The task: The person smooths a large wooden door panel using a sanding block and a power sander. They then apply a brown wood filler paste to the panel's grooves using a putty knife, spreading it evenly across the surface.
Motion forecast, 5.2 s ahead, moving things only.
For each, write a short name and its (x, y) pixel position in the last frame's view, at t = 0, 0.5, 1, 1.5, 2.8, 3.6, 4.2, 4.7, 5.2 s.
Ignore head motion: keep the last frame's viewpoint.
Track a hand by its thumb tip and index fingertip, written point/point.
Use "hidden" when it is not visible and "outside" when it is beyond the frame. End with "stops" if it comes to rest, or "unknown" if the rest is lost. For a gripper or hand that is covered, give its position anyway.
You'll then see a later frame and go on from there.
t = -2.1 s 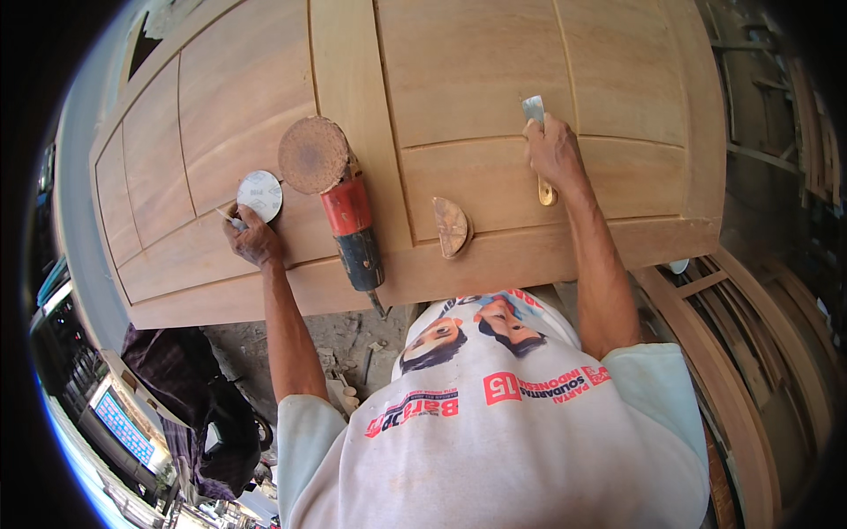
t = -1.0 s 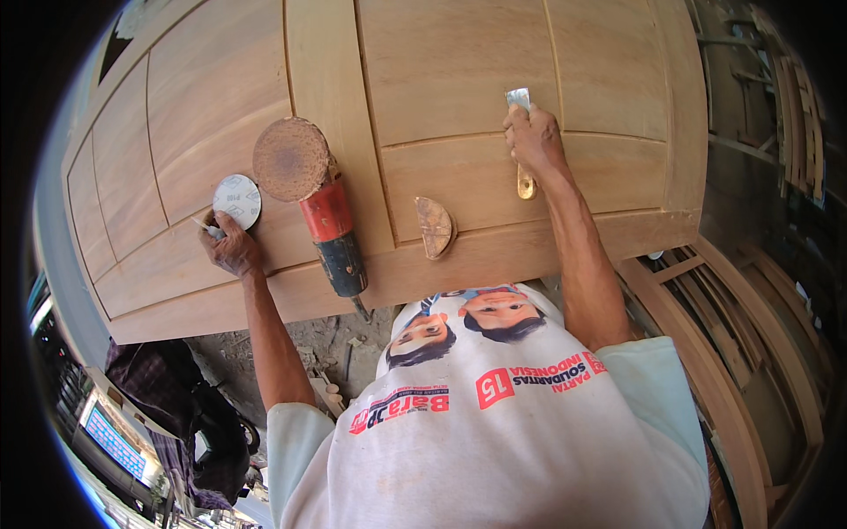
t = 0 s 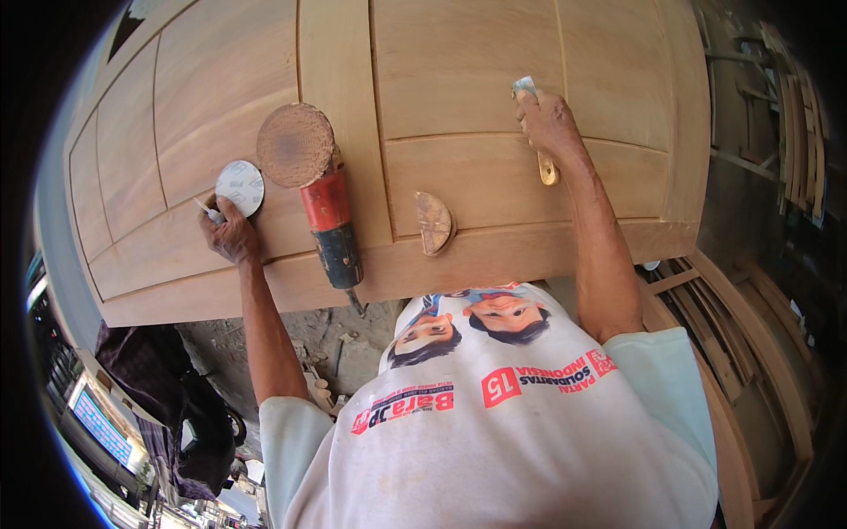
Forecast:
putty knife with yellow handle: (536, 128) (540, 135) (524, 136) (517, 131) (516, 133) (514, 124) (521, 145) stops
right hand: (523, 92)/(524, 116) (534, 127)/(533, 105) (519, 135)/(521, 113) (513, 128)/(518, 111) (512, 125)/(518, 110) (511, 115)/(517, 102) (523, 124)/(515, 141) (521, 119)/(518, 133) (521, 108)/(518, 129)

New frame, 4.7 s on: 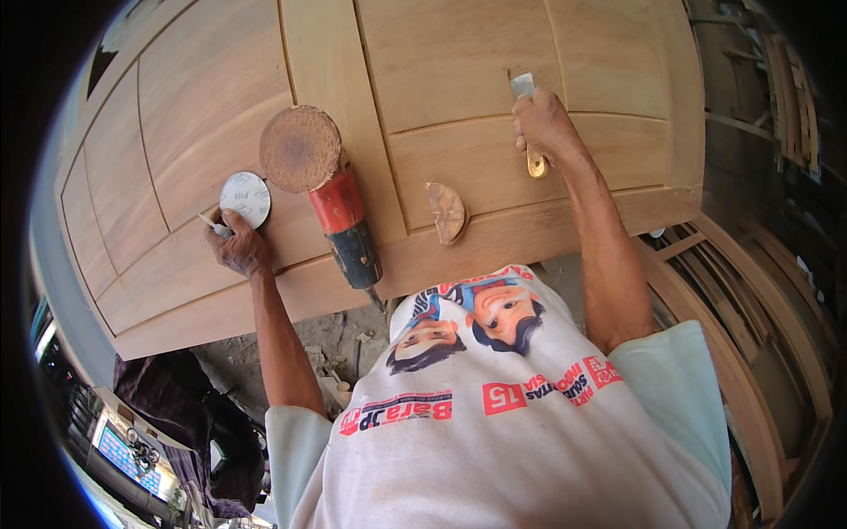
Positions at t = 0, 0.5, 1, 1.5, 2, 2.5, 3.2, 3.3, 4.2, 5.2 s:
putty knife with yellow handle: (529, 123) (526, 121) (529, 111) (539, 106) (532, 103) (530, 114) (522, 107) (521, 107) (529, 108) (521, 110)
right hand: (520, 100)/(519, 114) (518, 89)/(518, 110) (517, 79)/(523, 94) (518, 78)/(525, 94) (521, 85)/(528, 88) (527, 108)/(523, 89) (522, 116)/(521, 107) (520, 111)/(519, 103) (529, 106)/(530, 106) (514, 87)/(518, 88)

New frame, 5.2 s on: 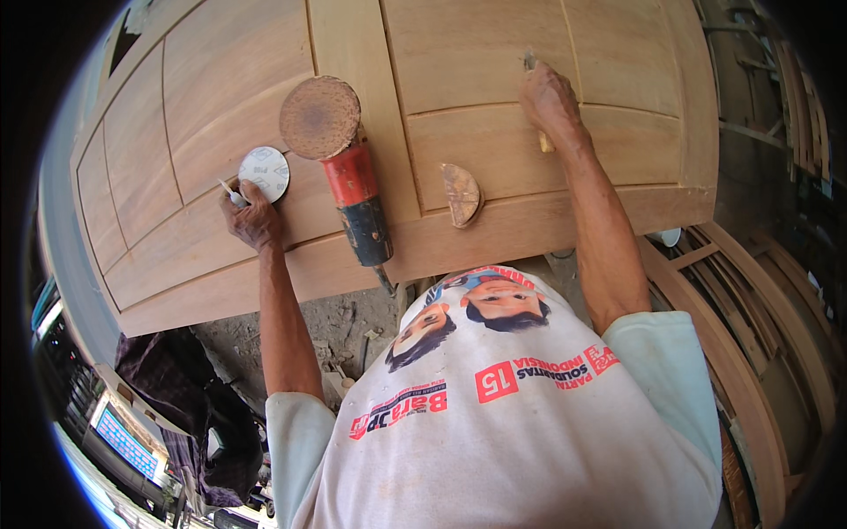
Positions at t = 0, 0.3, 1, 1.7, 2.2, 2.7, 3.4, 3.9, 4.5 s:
putty knife with yellow handle: (537, 102) (538, 107) (545, 104) (541, 108) (542, 108) (542, 110) (580, 132) (591, 147) (577, 136)
left hand: (245, 180)/(239, 182) (245, 180)/(239, 183) (245, 179)/(238, 181) (246, 179)/(239, 182) (246, 179)/(240, 182) (247, 179)/(240, 182) (245, 182)/(238, 183) (218, 223)/(211, 216) (236, 188)/(234, 188)
right hand: (531, 80)/(535, 82) (530, 81)/(535, 84) (537, 74)/(538, 83) (535, 91)/(537, 92) (536, 88)/(539, 90) (531, 85)/(535, 92) (581, 115)/(577, 123) (592, 140)/(586, 136) (574, 132)/(573, 127)

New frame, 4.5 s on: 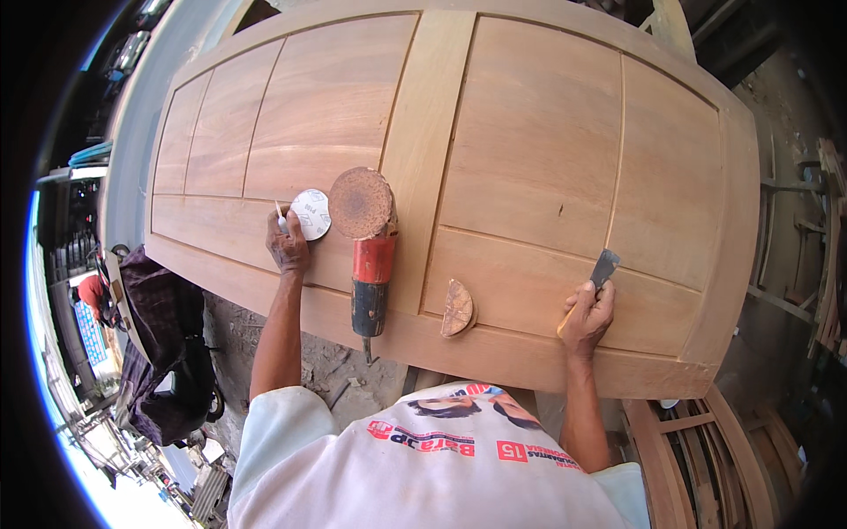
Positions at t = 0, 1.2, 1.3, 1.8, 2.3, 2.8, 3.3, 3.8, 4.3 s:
putty knife with yellow handle: (589, 288) (625, 396) (631, 398) (604, 419) (588, 430) (591, 438) (662, 416) hidden hidden
small white glue bottle: (282, 222) (282, 253) stops
left hand: (289, 213)/(288, 210) (298, 238)/(271, 235) (295, 246)/(268, 244) (395, 362)/(396, 358) (532, 405)/(531, 389) (660, 381)/(672, 363) (675, 344)/(680, 327) (683, 343)/(682, 329) (688, 339)/(686, 316)
right hand: (586, 284)/(589, 278) (616, 398)/(635, 385) (621, 398)/(637, 388) (563, 432)/(564, 433) (579, 431)/(578, 430) (585, 435)/(578, 438) (672, 400)/(668, 401) (661, 393)/(657, 397) (662, 398)/(657, 402)

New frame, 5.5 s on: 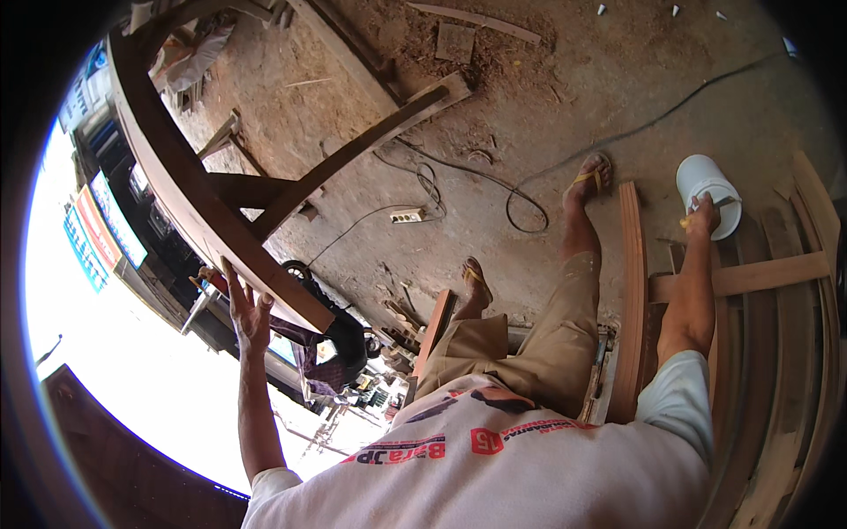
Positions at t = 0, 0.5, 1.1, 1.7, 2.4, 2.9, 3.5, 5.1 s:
putty knife with yellow handle: (691, 213) (667, 263) outside (166, 440) (120, 314) (144, 287) (120, 304) (193, 283)
white plastic bucket of wood filler: (707, 193) (650, 199) (253, 458) (206, 364) (184, 288) (187, 275) (182, 274) (197, 263)
round white bucket lid: (719, 214) (659, 214) (244, 477) (196, 402) (169, 321) (173, 312) (169, 320) (248, 311)
left hand: (270, 305)/(223, 265) (293, 287)/(234, 252) (334, 395)/(258, 338) (261, 356)/(214, 327) (211, 334)/(167, 318) (214, 335)/(170, 308) (212, 334)/(167, 304) (245, 287)/(251, 280)
right hand: (701, 185)/(697, 189) (674, 232)/(668, 236) outside (158, 434)/(168, 420) (123, 310)/(122, 299) (147, 289)/(148, 280) (136, 295)/(135, 294) (187, 288)/(189, 280)

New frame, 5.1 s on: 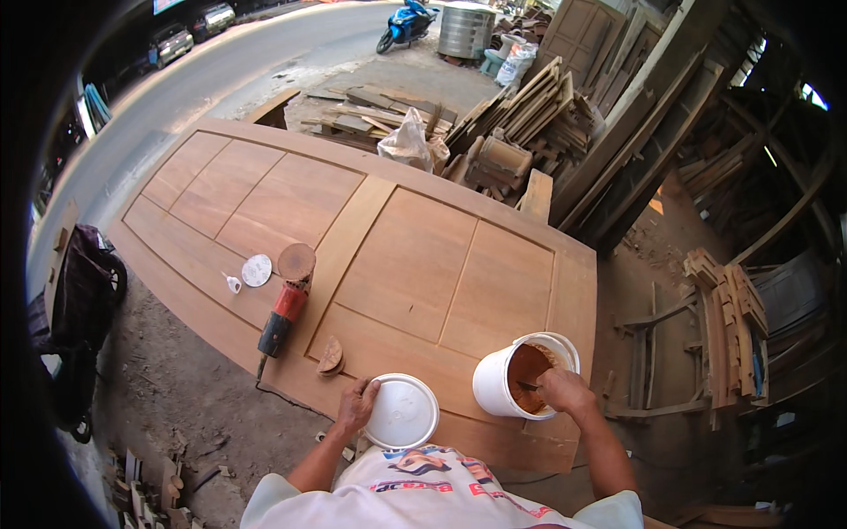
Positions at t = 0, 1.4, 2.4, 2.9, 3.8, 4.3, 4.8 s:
putty knife with yellow handle: (540, 389) (534, 389) (524, 399) (533, 389) (528, 398) (531, 399) (556, 381)
right hand: (544, 386)/(547, 388) (536, 393)/(540, 393) (529, 402)/(534, 402) (538, 391)/(541, 395) (537, 401)/(541, 402) (533, 400)/(539, 402) (555, 382)/(562, 393)

